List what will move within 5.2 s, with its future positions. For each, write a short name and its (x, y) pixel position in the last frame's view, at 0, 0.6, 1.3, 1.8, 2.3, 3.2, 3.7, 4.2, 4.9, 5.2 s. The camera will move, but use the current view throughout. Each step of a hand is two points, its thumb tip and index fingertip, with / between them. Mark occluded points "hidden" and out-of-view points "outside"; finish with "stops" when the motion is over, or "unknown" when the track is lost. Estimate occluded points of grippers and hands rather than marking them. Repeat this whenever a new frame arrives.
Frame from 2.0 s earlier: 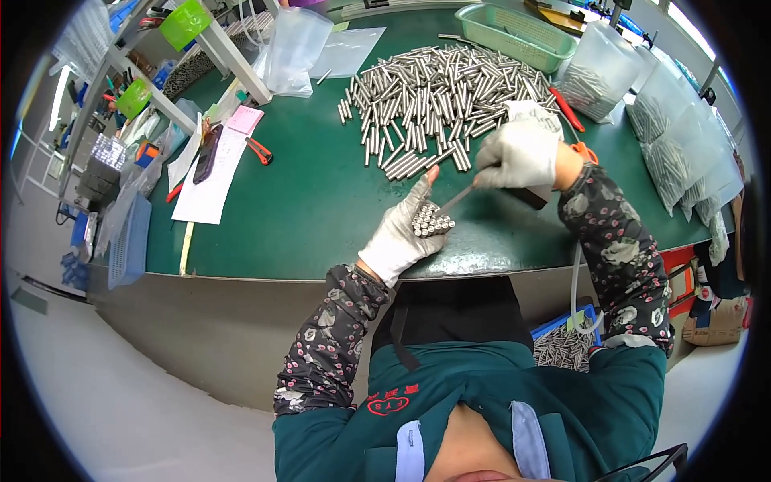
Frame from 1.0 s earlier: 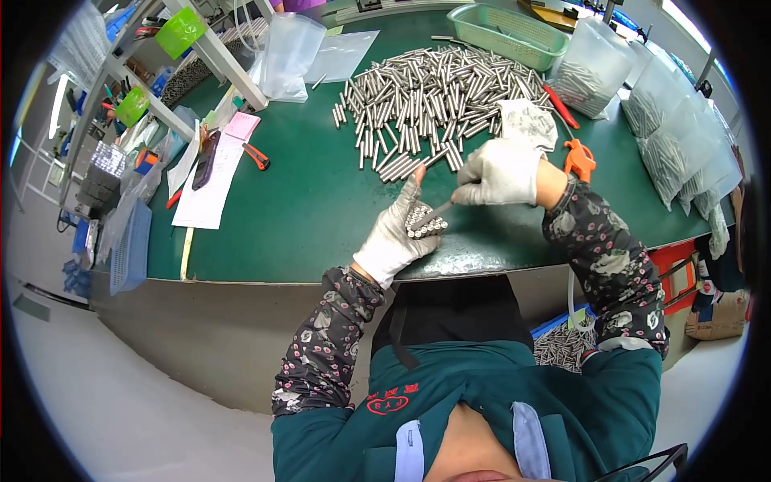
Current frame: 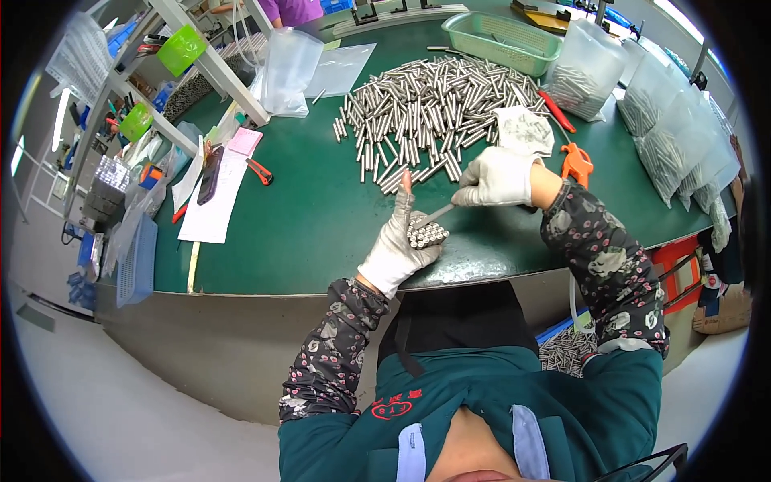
red-handled flat file: (453, 205) (449, 206) (473, 198) (477, 190) (463, 215) stops
dark sanding block: (528, 207) (528, 207) (528, 207) (520, 193) (512, 180) (438, 224) (437, 219) (434, 216) (438, 203) (436, 210)
left hand: (441, 254)/(403, 171) (438, 254)/(406, 174) (438, 254)/(412, 173) (438, 252)/(415, 172) (439, 250)/(415, 171) (443, 224)/(413, 182) (443, 236)/(407, 170) (442, 236)/(415, 174) (443, 249)/(404, 169) (442, 249)/(404, 168)
right hand: (463, 196)/(475, 189) (460, 198)/(469, 190) (476, 195)/(489, 191) (477, 190)/(484, 188) (516, 205)/(517, 155) (458, 235)/(444, 193) (458, 232)/(445, 192) (452, 230)/(440, 191) (455, 217)/(443, 180) (449, 221)/(430, 190)

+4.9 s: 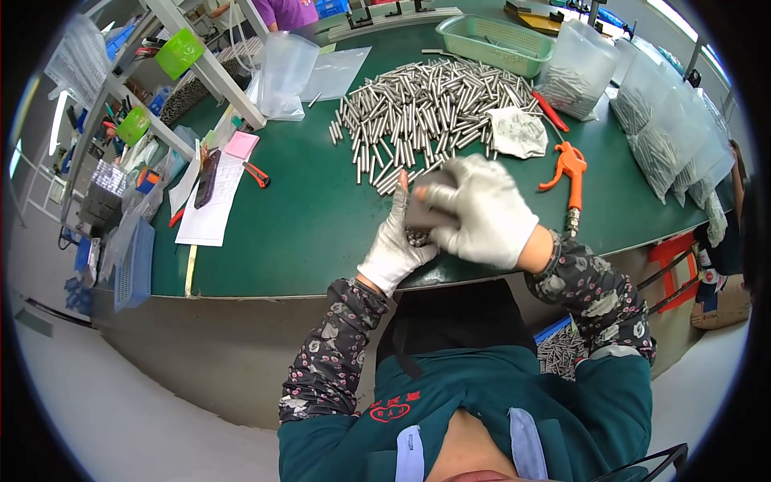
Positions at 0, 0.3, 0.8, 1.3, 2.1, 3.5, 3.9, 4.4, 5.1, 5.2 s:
dark sanding block: (431, 202) (429, 209) (458, 175) (494, 171) hidden (446, 164) (485, 172) (496, 170) (450, 208) (453, 208)
left hand: (438, 248)/(398, 170) (436, 248)/(397, 169) (436, 248)/(395, 169) (436, 242)/(395, 166) (441, 249)/(428, 197) (438, 249)/(433, 209) (438, 251)/(433, 204) (435, 245)/(423, 189) stops
right hand: (449, 216)/(436, 180) (443, 220)/(423, 190) (465, 188)/(461, 160) (426, 214)/(424, 208) (447, 193)/(449, 162) (462, 183)/(446, 163) (494, 190)/(486, 157) (457, 228)/(425, 207) (459, 235)/(448, 190) (462, 238)/(450, 193)

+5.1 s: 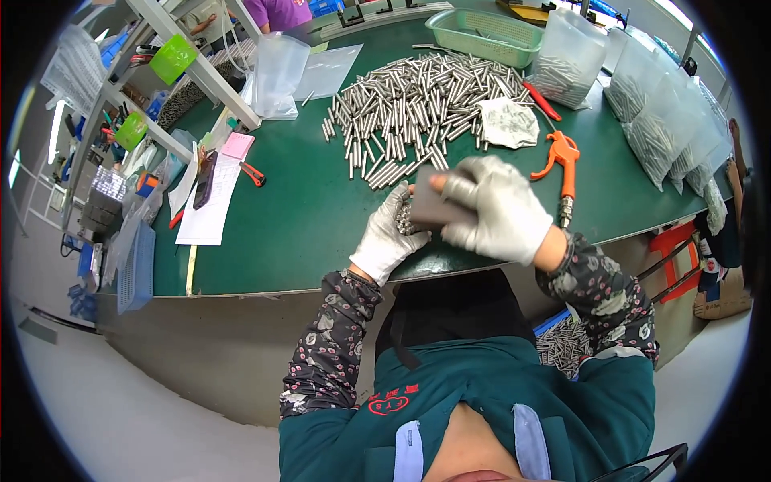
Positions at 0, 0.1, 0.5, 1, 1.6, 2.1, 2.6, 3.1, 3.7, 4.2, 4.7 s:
bundle of metal rods: (406, 221) (409, 216) (419, 219) (413, 220) (396, 223) (397, 220) (398, 219) (398, 218) (385, 224) stops
dark sanding block: (441, 199) (445, 199) (468, 171) (498, 174) (498, 174) (498, 174) (498, 174) (498, 174) (405, 216) (411, 212) (408, 204)
left hand: (429, 235)/(416, 184) (431, 235)/(420, 183) (436, 233)/(421, 181) (427, 241)/(416, 184) (414, 247)/(383, 173) (419, 243)/(383, 173) (422, 234)/(384, 167) (420, 244)/(391, 175) (424, 244)/(387, 173) (423, 242)/(389, 172) (418, 237)/(385, 166)
right hand: (452, 227)/(441, 182) (456, 229)/(443, 185) (474, 200)/(471, 157) (464, 223)/(460, 184) (411, 236)/(405, 215) (410, 233)/(406, 212) (416, 228)/(404, 193) (453, 200)/(447, 164) (410, 243)/(402, 210) (413, 240)/(406, 208) (410, 221)/(406, 195)

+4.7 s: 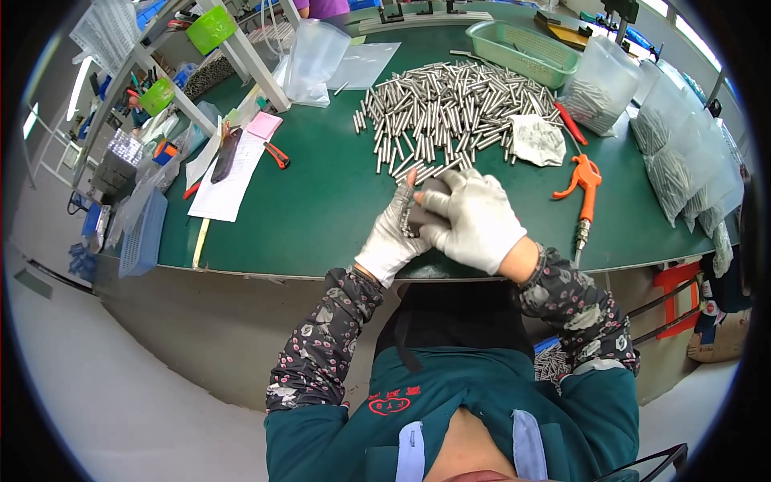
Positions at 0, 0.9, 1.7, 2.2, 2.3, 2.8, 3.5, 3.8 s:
red-handled flat file: hidden (471, 200) (446, 218) (467, 192) (463, 189) (445, 203) stops
dark sanding block: (434, 206) (510, 170) stops
left hand: (436, 241)/(413, 166) (438, 245)/(418, 173) (438, 250)/(417, 176) (437, 247)/(420, 170) (436, 247)/(419, 171) (435, 247)/(417, 173) (438, 252)/(422, 178) (439, 252)/(422, 178)
right hand: (432, 223)/(431, 197) (485, 201)/(486, 197) (453, 217)/(460, 209) (474, 192)/(474, 184) (472, 188)/(472, 180) (456, 203)/(457, 194) (452, 205)/(457, 196) (450, 206)/(450, 195)

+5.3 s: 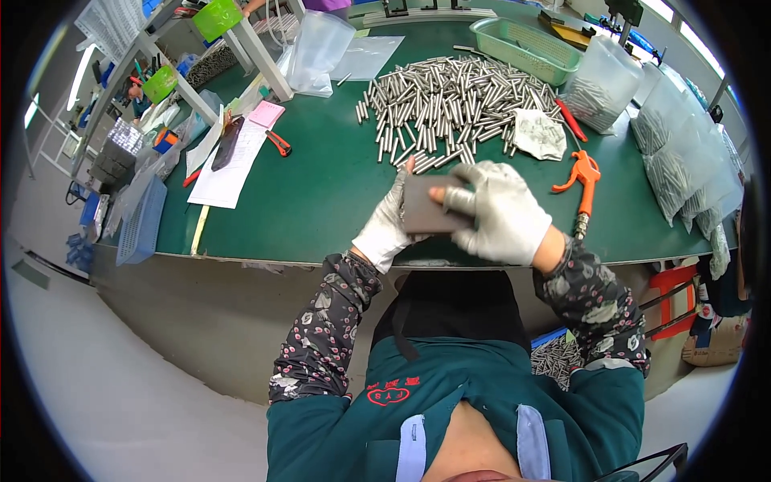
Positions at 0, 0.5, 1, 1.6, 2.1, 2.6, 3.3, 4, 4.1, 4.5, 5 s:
red-handled flat file: hidden hidden hidden (471, 201) (469, 198) (445, 203) (452, 198) (450, 201) (447, 198) (440, 205) (456, 192)
dark sanding block: (436, 204) (428, 199) (426, 203) (482, 161) stops
left hand: (429, 228)/(408, 163) (436, 228)/(400, 156) (432, 204)/(410, 159) (432, 235)/(400, 152) (434, 237)/(403, 156) (431, 235)/(401, 154) (432, 237)/(404, 155) stops
right hand: (463, 218)/(445, 183) (461, 207)/(453, 169) (451, 213)/(443, 182) (494, 182)/(497, 161) (482, 198)/(484, 196) (454, 205)/(448, 198) (463, 199)/(460, 195) (457, 205)/(454, 200) (454, 203)/(451, 199) (452, 205)/(450, 201) (467, 197)/(465, 194)

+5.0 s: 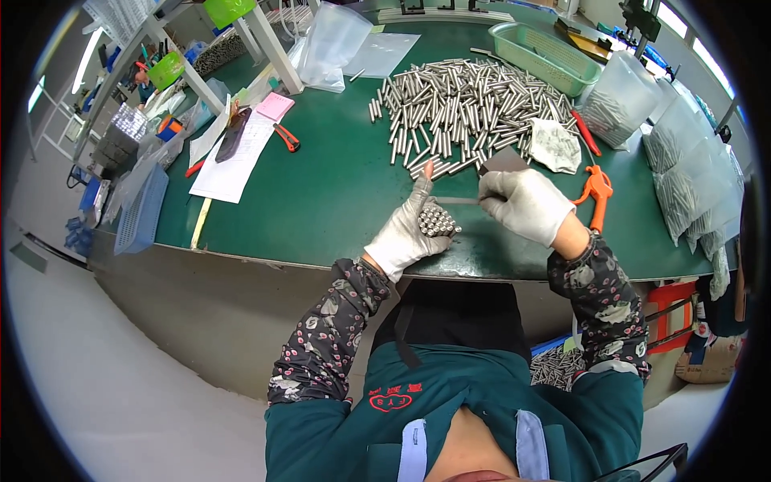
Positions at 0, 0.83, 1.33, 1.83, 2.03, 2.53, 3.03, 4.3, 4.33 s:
bundle of metal rods: (437, 221) (440, 221) (437, 219) (434, 221) (433, 222) (431, 223) (435, 218) (420, 222) (421, 222)
red-handled flat file: (477, 201) (481, 208) (469, 219) stops
dark sanding block: (504, 164) (504, 164) (497, 170) (439, 213) (446, 201) (445, 194) (515, 193) stops
left hand: (449, 247)/(427, 164) (451, 246)/(430, 163) (447, 247)/(431, 162) (427, 199)/(451, 182) (457, 243)/(426, 159) (455, 245)/(424, 160) (444, 244)/(418, 160) (441, 246)/(411, 170) (441, 245)/(411, 169)
right hand: (485, 206)/(483, 203) (491, 207)/(488, 205) (488, 187)/(498, 164) (448, 241)/(430, 213) (458, 228)/(440, 199) (457, 216)/(440, 190) (478, 216)/(484, 185) (437, 237)/(436, 213) (438, 237)/(436, 213)

